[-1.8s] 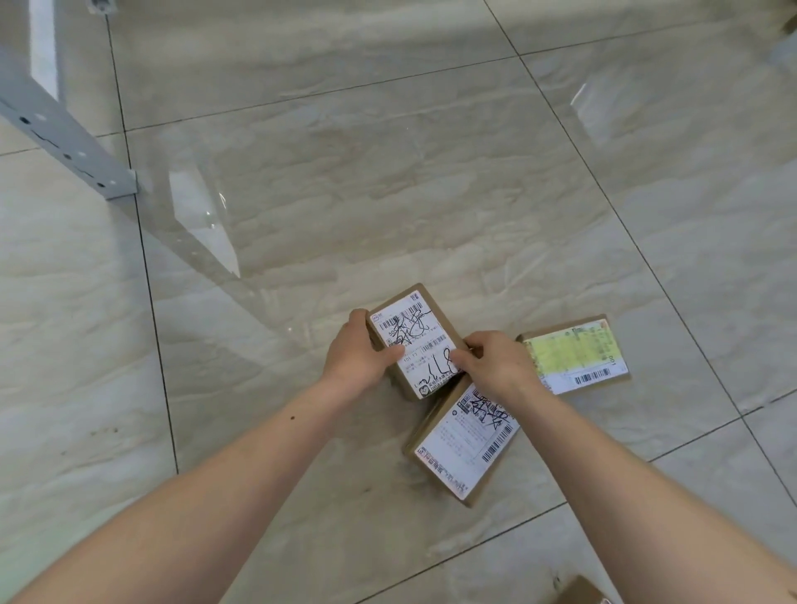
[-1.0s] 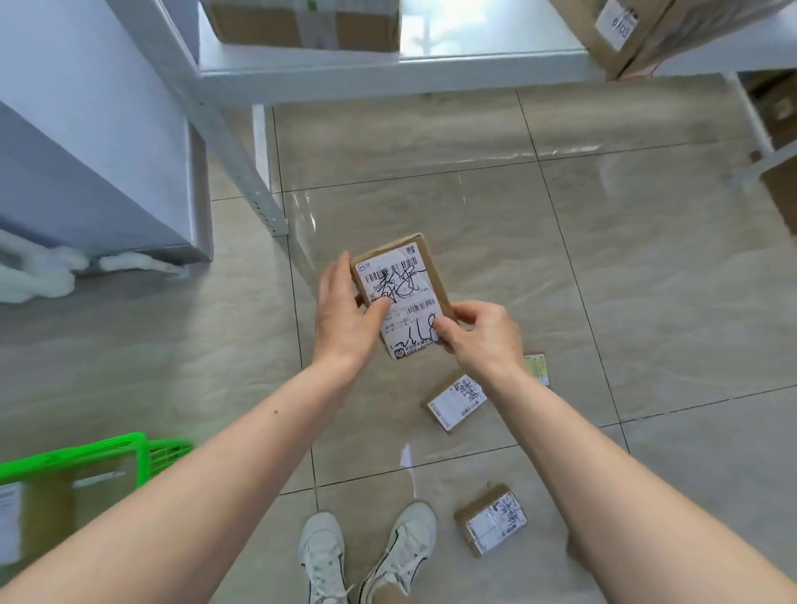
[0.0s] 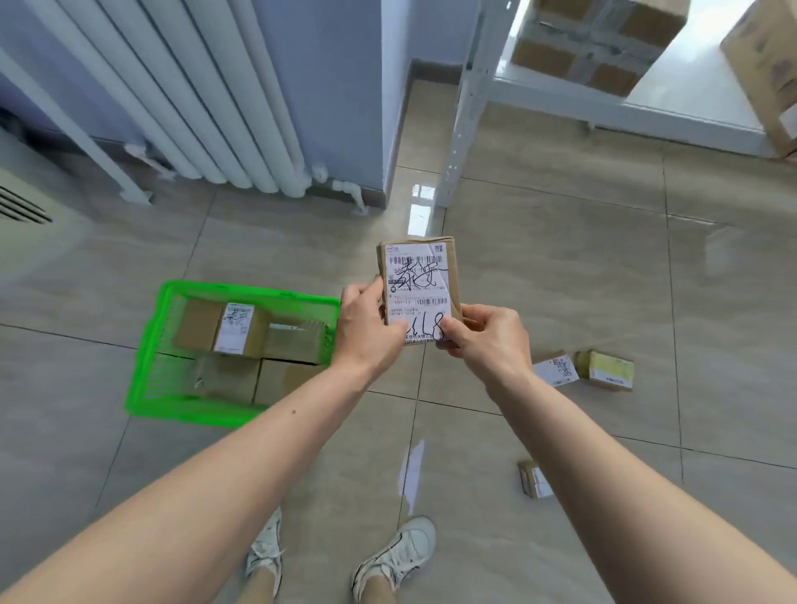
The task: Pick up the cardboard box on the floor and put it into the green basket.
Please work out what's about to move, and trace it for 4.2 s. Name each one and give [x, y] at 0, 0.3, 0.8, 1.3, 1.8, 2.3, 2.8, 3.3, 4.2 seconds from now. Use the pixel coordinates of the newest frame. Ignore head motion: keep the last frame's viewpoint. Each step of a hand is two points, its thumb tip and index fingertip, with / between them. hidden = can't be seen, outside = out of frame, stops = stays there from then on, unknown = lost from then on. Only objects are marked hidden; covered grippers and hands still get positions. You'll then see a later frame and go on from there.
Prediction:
small cardboard box with white label marked 877: [418, 290] [286, 303] [233, 325] [267, 331] [276, 332] stops
left hand: [401, 324]/[406, 295] [270, 344]/[259, 304] [216, 360]/[215, 325] [256, 347]/[251, 327] [258, 345]/[257, 327] [232, 342]/[231, 323] [328, 359]/[323, 330] [525, 375]/[503, 345] [548, 366]/[538, 351]
right hand: [442, 321]/[435, 325] [303, 336]/[289, 336] [241, 347]/[230, 345] [272, 346]/[267, 349] [279, 345]/[293, 345] [272, 347]/[294, 346] [376, 381]/[394, 380] [580, 406]/[588, 411] [567, 380]/[577, 395]

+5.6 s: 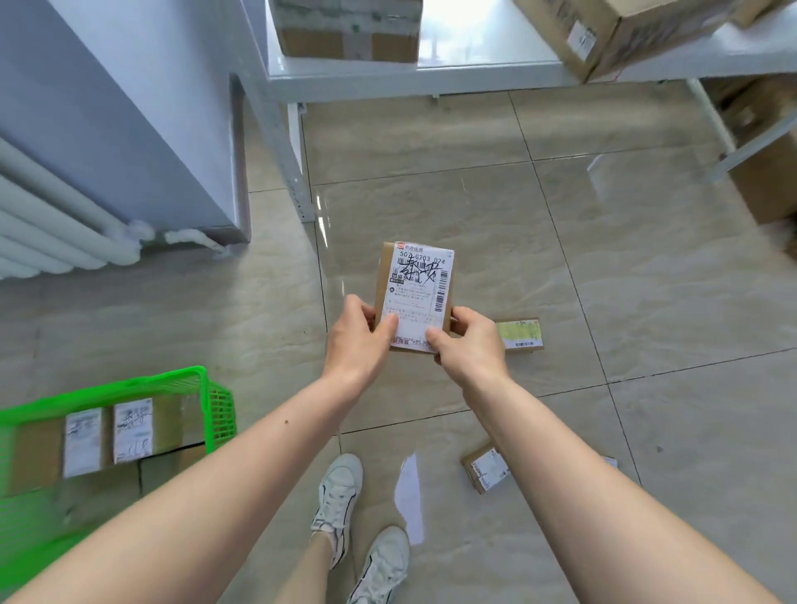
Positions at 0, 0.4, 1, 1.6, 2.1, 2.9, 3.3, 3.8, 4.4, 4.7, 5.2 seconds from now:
small cardboard box with white side-barcode label: [415, 296] [277, 305] [68, 440] [159, 435] [178, 417] stops
left hand: [391, 313]/[374, 318] [221, 339]/[204, 349] outside [132, 481]/[118, 435] [172, 454]/[160, 424] [171, 445]/[165, 436] [167, 437]/[169, 435] [104, 465]/[114, 464] outside outside unknown
right hand: [428, 333]/[426, 316] [278, 357]/[263, 336] [44, 506]/[31, 489] [160, 464]/[168, 431] [173, 454]/[189, 416] [192, 445]/[189, 436] [190, 451]/[191, 442] [133, 468]/[161, 447] outside outside unknown

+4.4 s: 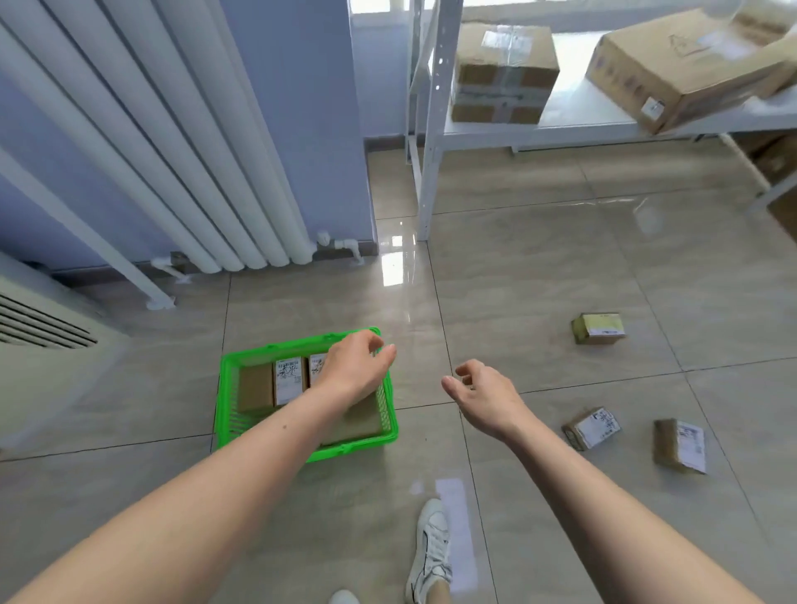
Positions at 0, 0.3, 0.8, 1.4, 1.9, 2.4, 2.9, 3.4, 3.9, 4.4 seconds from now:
small cardboard box with white label and bold handwriting: [681, 446] [681, 446] [681, 446] [681, 446] [681, 446] [681, 446] [681, 446] [685, 443] [754, 411] outside
left hand: [392, 343]/[382, 342] [516, 344]/[498, 344] outside outside outside outside [709, 433]/[678, 418] [683, 447]/[677, 441] [757, 418]/[742, 408] outside
right hand: [443, 376]/[456, 371] [575, 401]/[582, 392] outside outside outside outside [723, 437]/[724, 440] [697, 444]/[689, 445] [765, 408]/[767, 420] outside

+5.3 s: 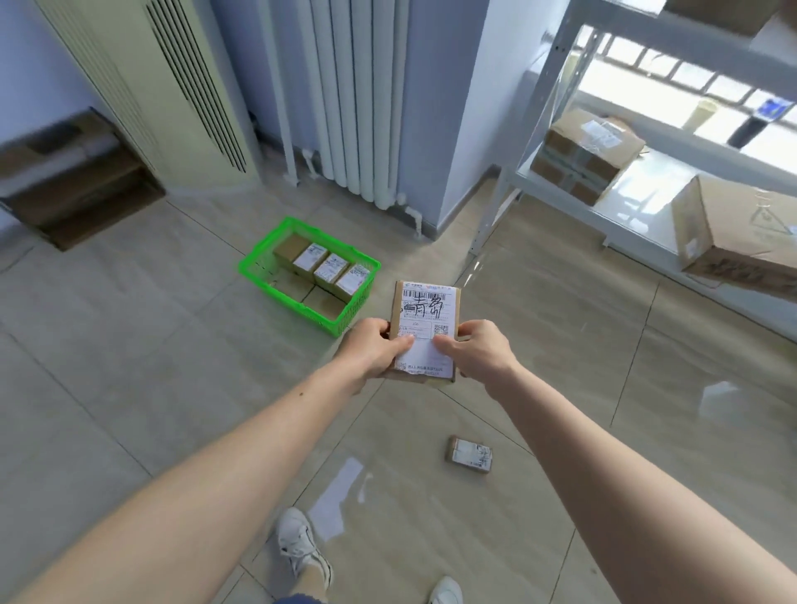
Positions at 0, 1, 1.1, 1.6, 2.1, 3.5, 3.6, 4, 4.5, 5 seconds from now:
small cardboard box with white label and bold handwriting: [425, 330] [204, 146] [195, 135] [168, 118] [213, 180] [261, 263] [263, 264] [261, 262] [248, 239] [248, 239]
left hand: [409, 339]/[404, 344] [212, 169]/[205, 176] [205, 159]/[198, 162] [183, 144]/[184, 145] [220, 200]/[224, 199] [270, 271]/[281, 252] [271, 270]/[283, 254] [271, 274]/[283, 253] [257, 248]/[260, 241] [245, 178]/[247, 181]
right hand: [434, 337]/[437, 347] [231, 169]/[235, 177] [224, 161]/[226, 167] [200, 148]/[205, 154] [234, 205]/[236, 212] [277, 278]/[281, 282] [279, 279]/[282, 283] [278, 277]/[283, 283] [276, 265]/[283, 273] [271, 224]/[275, 230]

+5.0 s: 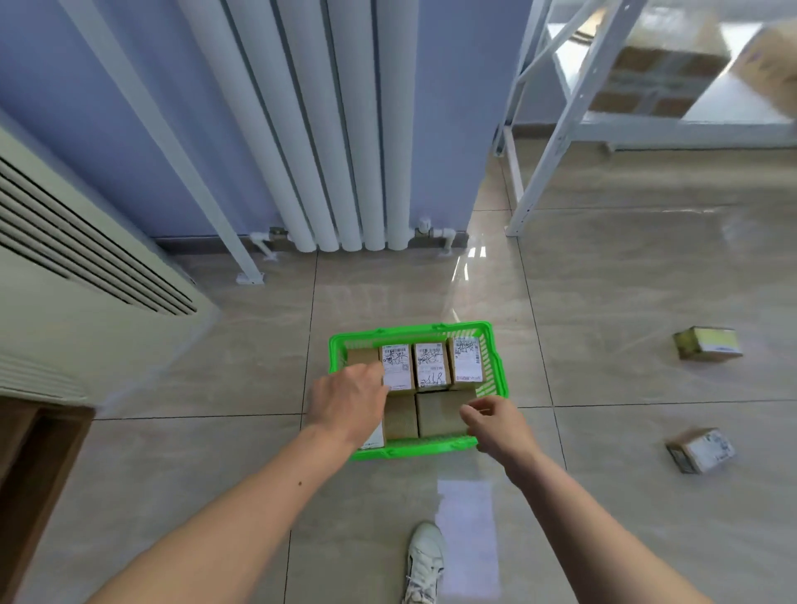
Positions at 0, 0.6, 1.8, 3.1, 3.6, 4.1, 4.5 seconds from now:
small cardboard box with yellow label: [709, 344] [709, 344] [709, 344] [709, 344] [706, 344] [741, 345] outside
left hand: [384, 375]/[377, 372] [721, 495]/[686, 453] outside [714, 336]/[695, 318] [697, 338]/[689, 331] [734, 345]/[708, 326] outside
right hand: [460, 410]/[461, 411] outside outside [742, 349]/[748, 352] [723, 353]/[724, 349] [756, 356]/[767, 344] outside

